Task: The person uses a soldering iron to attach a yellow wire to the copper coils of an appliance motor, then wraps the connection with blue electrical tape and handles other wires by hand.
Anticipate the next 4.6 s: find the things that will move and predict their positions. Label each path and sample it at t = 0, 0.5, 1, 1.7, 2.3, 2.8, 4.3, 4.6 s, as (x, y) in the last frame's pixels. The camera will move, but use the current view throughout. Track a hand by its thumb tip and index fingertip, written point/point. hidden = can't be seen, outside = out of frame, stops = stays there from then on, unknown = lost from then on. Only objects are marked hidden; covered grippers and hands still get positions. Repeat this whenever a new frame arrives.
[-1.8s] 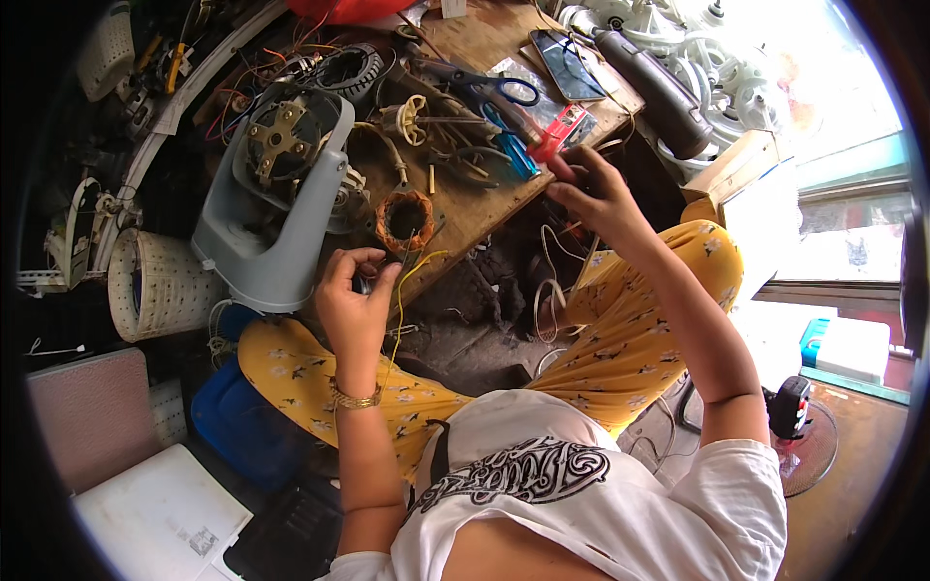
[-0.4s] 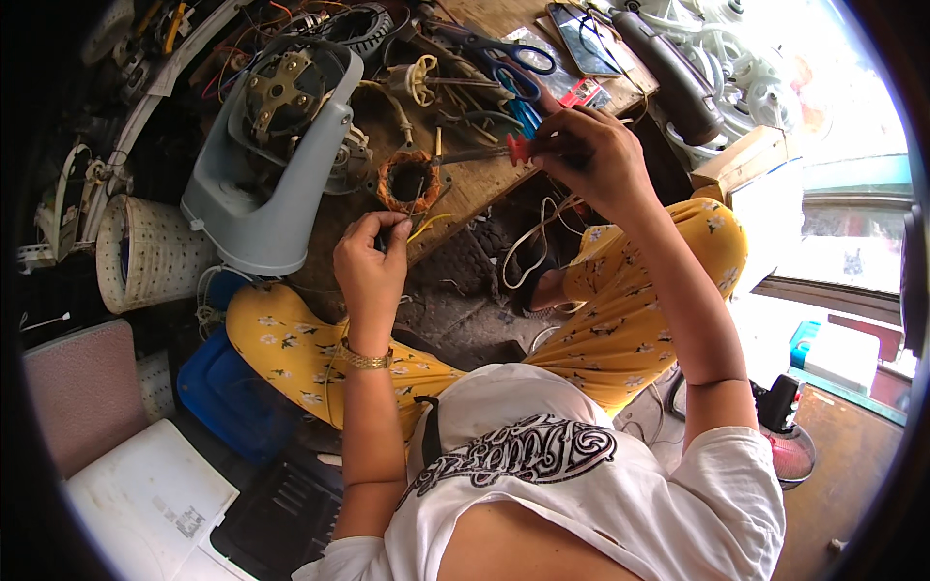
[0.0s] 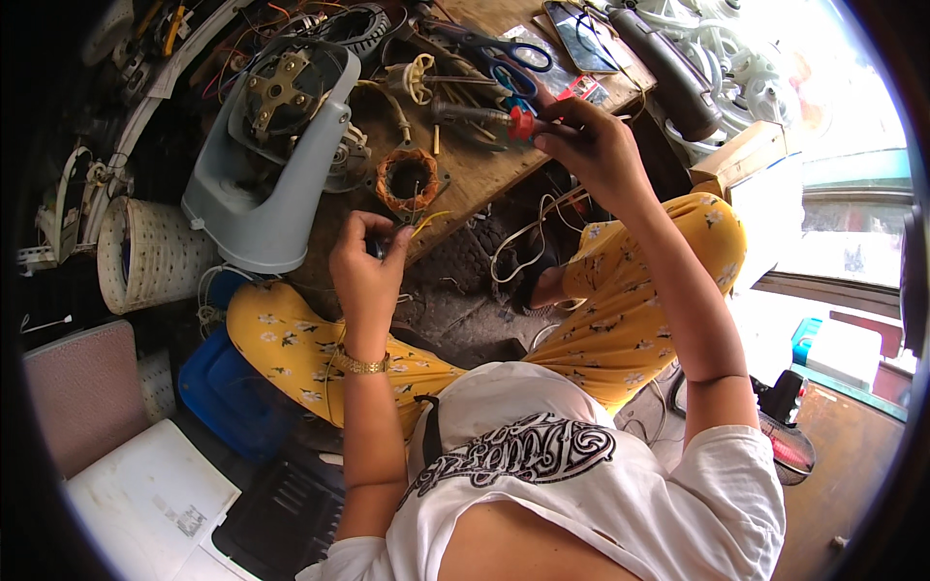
red-handled soldering iron: (519, 123) (477, 168) (465, 114) (422, 129) (462, 144) stops
blue spool of solder wire: (375, 247) (365, 259) (355, 271) (381, 240) (382, 239) (379, 238) (397, 247) (389, 254)
yellow wire: (416, 231) (371, 289) (407, 269) stops
left hand: (405, 230)/(386, 229) (469, 243)/(447, 231) (388, 255)/(379, 254) (402, 238)/(395, 229) (396, 225)/(389, 223) (395, 223)/(386, 219) (405, 233)/(396, 235) (396, 246)/(388, 240)
right hand: (537, 144)/(544, 115) (460, 238)/(456, 231) (442, 177)/(446, 171) (425, 184)/(444, 175) (450, 184)/(454, 165) (443, 191)/(451, 182) (445, 184)/(453, 187) (447, 183)/(456, 189)

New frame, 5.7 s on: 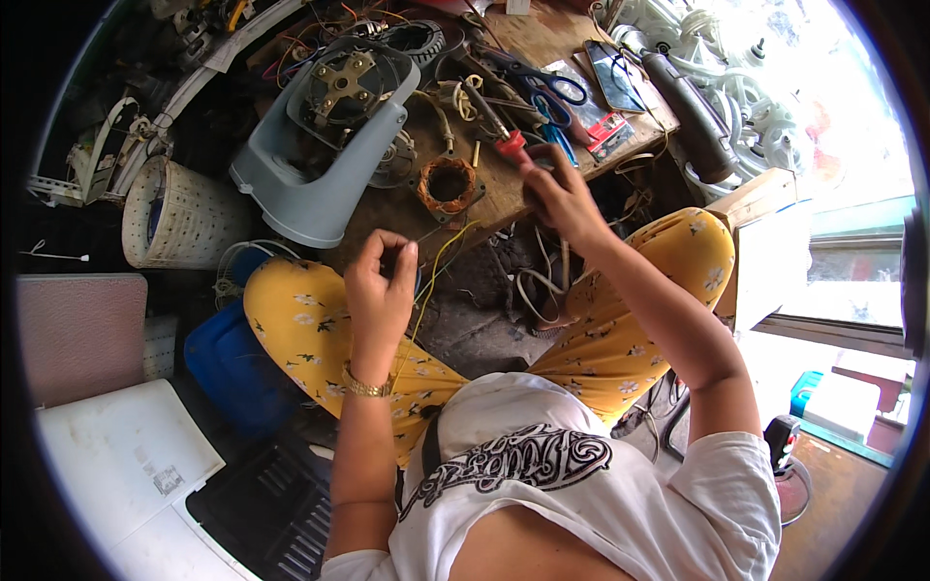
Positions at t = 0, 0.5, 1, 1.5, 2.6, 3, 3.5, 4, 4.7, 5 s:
red-handled soldering iron: (510, 145) (556, 206) (549, 203) stops
blue spool of solder wire: (388, 264) (409, 208) (409, 208) (410, 206) (415, 207) (418, 207) (418, 206) (420, 206) (421, 205) hidden
left hand: (415, 248)/(407, 249) (443, 197)/(432, 194) (442, 197)/(430, 193) (445, 195)/(431, 193) (448, 195)/(433, 193) (449, 196)/(432, 192) (451, 196)/(435, 194) (452, 194)/(437, 192) (451, 190)/(435, 192) (431, 200)/(418, 215)
right hand: (520, 168)/(521, 160) (580, 219)/(583, 204) (571, 216)/(576, 202) (567, 217)/(571, 200) stops

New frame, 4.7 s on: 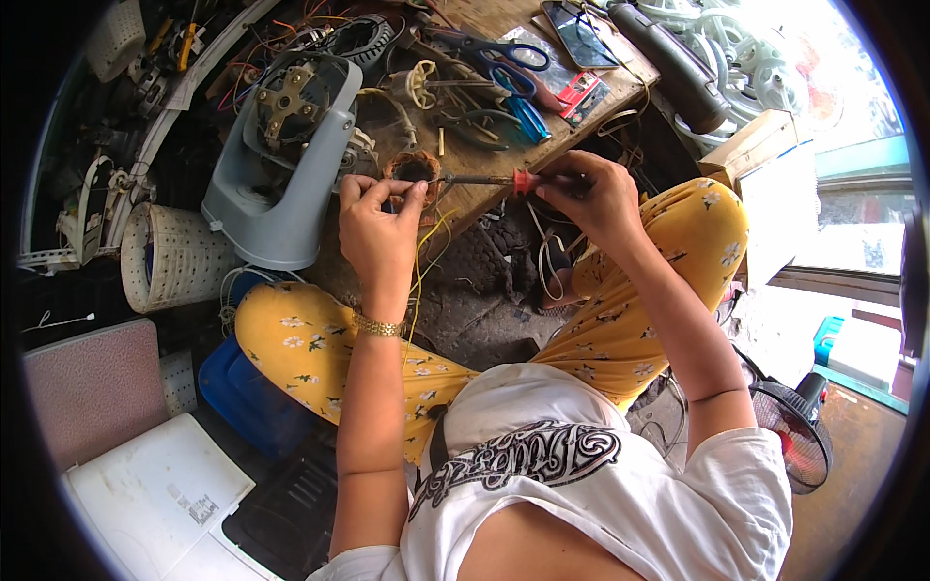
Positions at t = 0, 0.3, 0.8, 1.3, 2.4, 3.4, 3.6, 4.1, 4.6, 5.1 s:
red-handled soldering iron: (520, 180) (522, 181) (530, 170) (529, 163) (522, 162) stops
yellow wire: (417, 264) (417, 264) (439, 240) (436, 282) (440, 223) stops
left hand: (419, 185)/(403, 190) (399, 200)/(391, 217) (432, 231)/(426, 226) (434, 221)/(426, 219) stops
right hand: (543, 192)/(547, 176) (543, 191)/(548, 176) (553, 182)/(558, 166) (555, 174)/(559, 160) (545, 169)/(548, 152) stops

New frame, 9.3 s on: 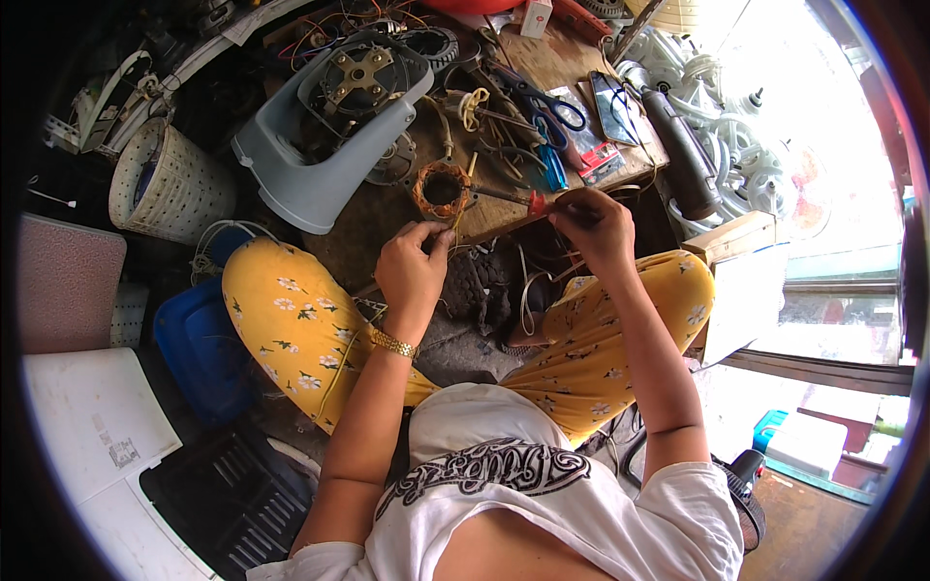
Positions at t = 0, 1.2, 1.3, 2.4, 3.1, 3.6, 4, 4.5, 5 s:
red-handled soldering iron: (535, 205) (534, 202) (533, 202) (561, 207) (485, 183) (506, 184) (514, 184) (508, 188) (513, 199)
blue spool of solder wire: hidden hidden hidden hidden hidden hidden (418, 347) (384, 296) (372, 274)
yellow wire: hidden (451, 231) (452, 231) (427, 279) (422, 288) (412, 287) (410, 256) (381, 232) (394, 213)
green wire: hidden hidden hidden hidden hidden hidden hidden (393, 241) (378, 219)
right hand: (558, 220)/(563, 206) (555, 219)/(560, 205) (553, 218)/(559, 204) (571, 226)/(566, 221) (456, 226)/(473, 217) (462, 221)/(479, 211) (463, 221)/(478, 213) (457, 217)/(473, 217) (464, 226)/(481, 224)

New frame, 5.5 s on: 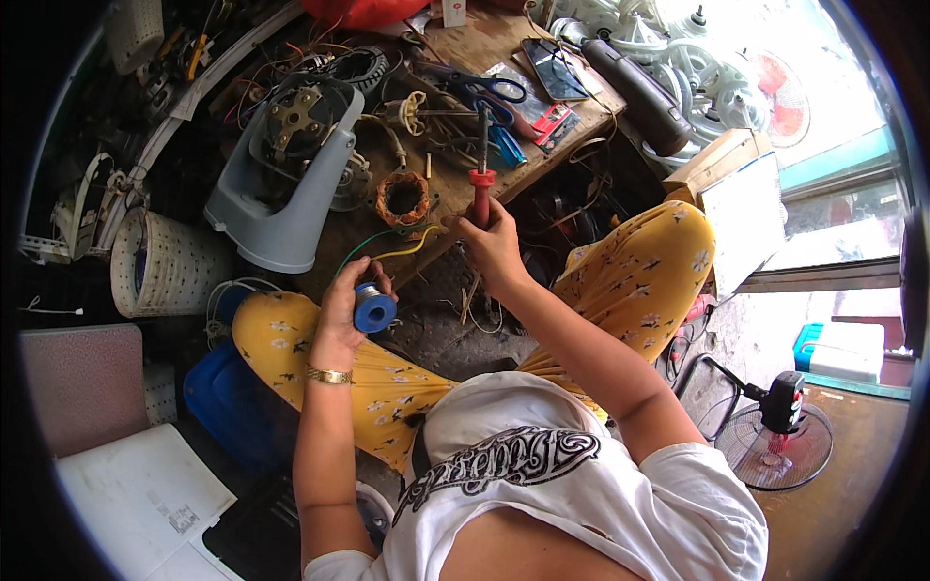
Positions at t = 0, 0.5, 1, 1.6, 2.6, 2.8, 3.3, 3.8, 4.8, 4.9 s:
red-handled soldering iron: (482, 179) (473, 173) (475, 167) (499, 173) (530, 120) (513, 127) (477, 142) (472, 147) stops
blue spool of solder wire: (373, 309) (382, 323) (393, 322) (407, 320) (467, 288) (477, 285) (471, 276) stops
yellow wire: (378, 257) (369, 256) (350, 272) (350, 282) stops
left hand: (361, 254)/(378, 264) (382, 273)/(388, 274) (415, 273)/(411, 245) (400, 279)/(399, 272) (443, 253)/(451, 253) (454, 245)/(460, 248) stops
right hand: (448, 218)/(461, 211) (436, 217)/(454, 209) (435, 217)/(451, 205) (460, 215)/(473, 209) (558, 120)/(546, 107) (541, 118)/(525, 107) (495, 126)/(487, 116) (483, 132)/(477, 121) stops

